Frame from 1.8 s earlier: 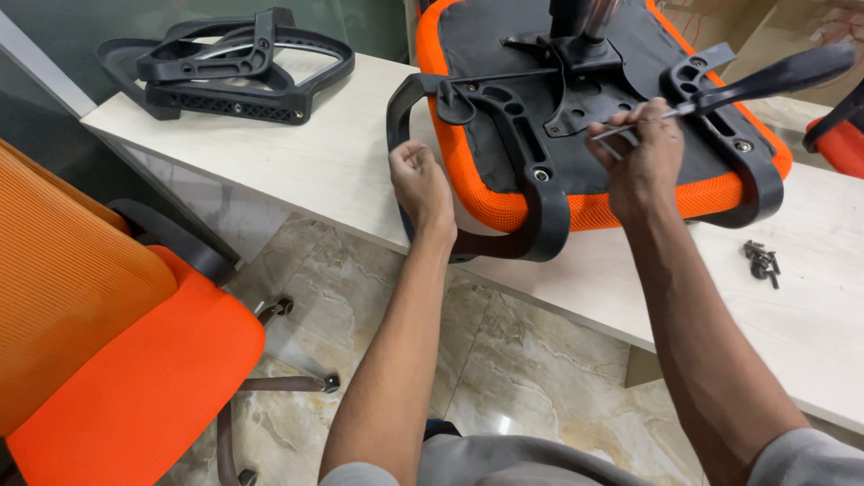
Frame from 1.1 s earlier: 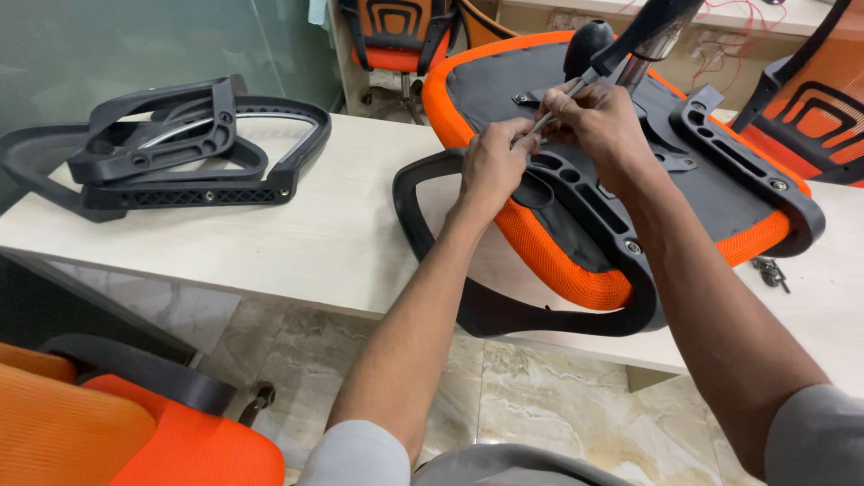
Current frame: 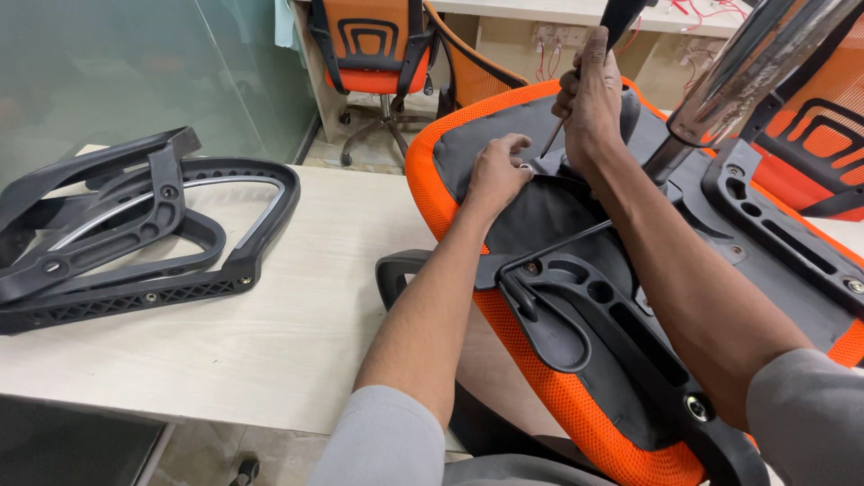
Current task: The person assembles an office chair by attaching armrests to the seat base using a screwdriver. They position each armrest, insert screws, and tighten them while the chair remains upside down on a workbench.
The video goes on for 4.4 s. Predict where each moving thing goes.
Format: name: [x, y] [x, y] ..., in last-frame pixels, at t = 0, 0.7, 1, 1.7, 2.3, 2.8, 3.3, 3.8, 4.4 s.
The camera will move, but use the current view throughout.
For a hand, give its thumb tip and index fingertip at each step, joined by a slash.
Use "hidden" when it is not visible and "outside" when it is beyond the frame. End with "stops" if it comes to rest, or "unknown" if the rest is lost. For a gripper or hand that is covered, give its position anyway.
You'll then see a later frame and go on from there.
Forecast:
black-handled screwdriver: [598, 57] [566, 65] [562, 68] [568, 58] [543, 60] [537, 63] [548, 64] stops
left hand: [530, 171]/[527, 140] [515, 159]/[522, 133] [514, 159]/[524, 135] [536, 152]/[535, 145] [534, 154]/[532, 148] [529, 153]/[529, 145] [528, 144]/[537, 142] [529, 146]/[534, 135] [517, 144]/[529, 139]
right hand: [607, 32]/[583, 66] [560, 45]/[554, 83] [551, 45]/[550, 83] [553, 22]/[553, 44] [539, 33]/[544, 58] [556, 54]/[527, 81] [552, 54]/[538, 57] [563, 63]/[542, 80] [536, 69]/[534, 70]

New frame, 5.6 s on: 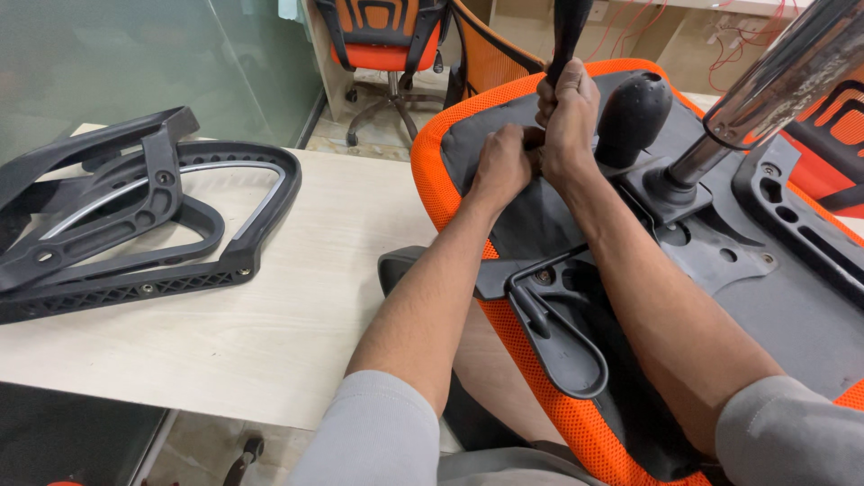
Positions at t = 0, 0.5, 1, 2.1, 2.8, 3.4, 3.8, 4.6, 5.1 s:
left hand: [537, 145]/[544, 137] [537, 145]/[544, 138] [540, 149]/[540, 144] [551, 158]/[545, 147] [552, 160]/[544, 147] [551, 159]/[543, 149] [547, 159]/[540, 148] [551, 161]/[541, 153] [541, 156]/[537, 151]
right hand: [576, 57]/[549, 78] [555, 62]/[549, 64] [551, 63]/[550, 68] [568, 59]/[554, 63] [565, 62]/[548, 70] [571, 59]/[558, 64] [572, 59]/[549, 69] [567, 60]/[550, 66] [553, 61]/[540, 74]

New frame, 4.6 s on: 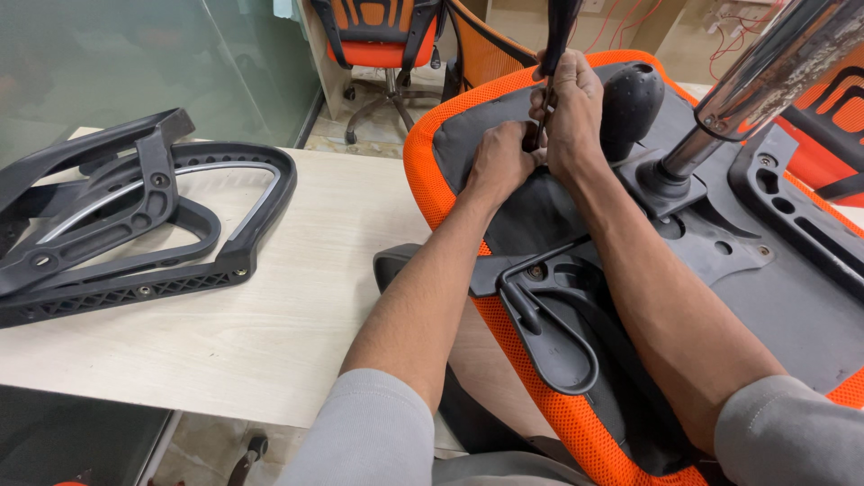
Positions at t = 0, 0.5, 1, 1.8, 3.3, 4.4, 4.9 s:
black-handled screwdriver: [551, 63] [543, 58] [563, 50] [552, 48] stops
right hand: [562, 50]/[545, 57] [548, 51]/[535, 66] [558, 48]/[554, 53] [554, 53]/[548, 57] [554, 54]/[548, 58] [543, 62]/[553, 53] [540, 61]/[547, 52]

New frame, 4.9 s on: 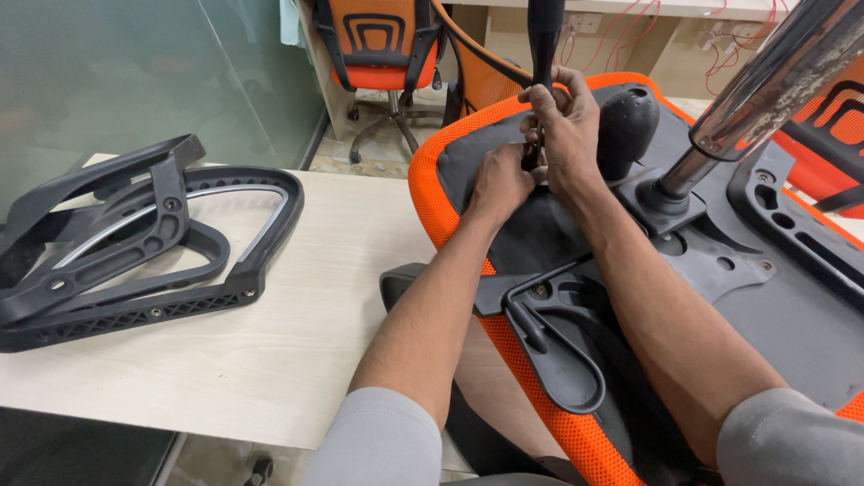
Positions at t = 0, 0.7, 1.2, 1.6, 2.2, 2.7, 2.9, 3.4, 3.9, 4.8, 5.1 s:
right hand: [534, 87]/[542, 78] [572, 73]/[545, 84] [560, 75]/[541, 84] [561, 73]/[545, 84] [549, 75]/[546, 85] [571, 71]/[540, 87] [561, 72]/[546, 83] [546, 78]/[554, 76] [575, 69]/[547, 82] [552, 75]/[549, 75] [549, 77]/[541, 76]

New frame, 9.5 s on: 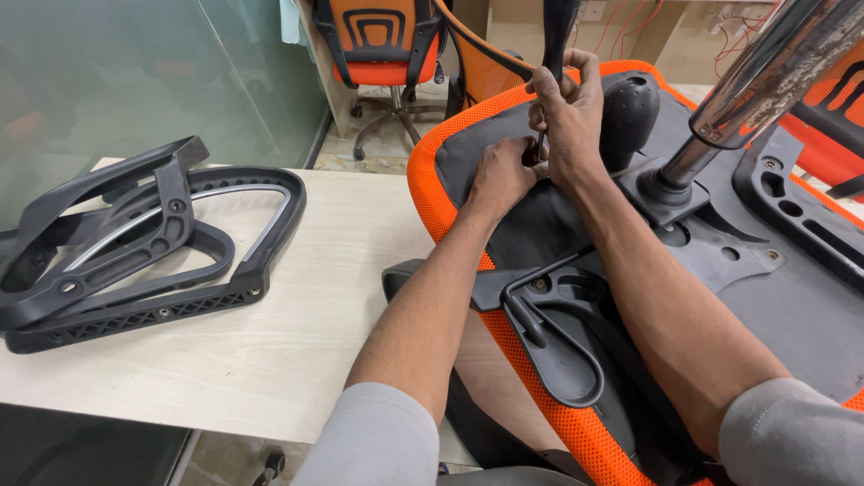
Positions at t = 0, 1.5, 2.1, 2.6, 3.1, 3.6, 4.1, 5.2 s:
left hand: [554, 167]/[539, 158] [553, 168]/[539, 160] [551, 167]/[539, 157] [552, 167]/[538, 157] [551, 166]/[539, 154] [549, 163]/[540, 154] [544, 146]/[543, 140] [548, 148]/[548, 144]
right hand: [544, 66]/[552, 62] [548, 65]/[540, 69] [541, 69]/[536, 68] [554, 65]/[540, 67] [568, 62]/[541, 74] [557, 61]/[539, 63] [559, 66]/[553, 56] [551, 70]/[557, 66]

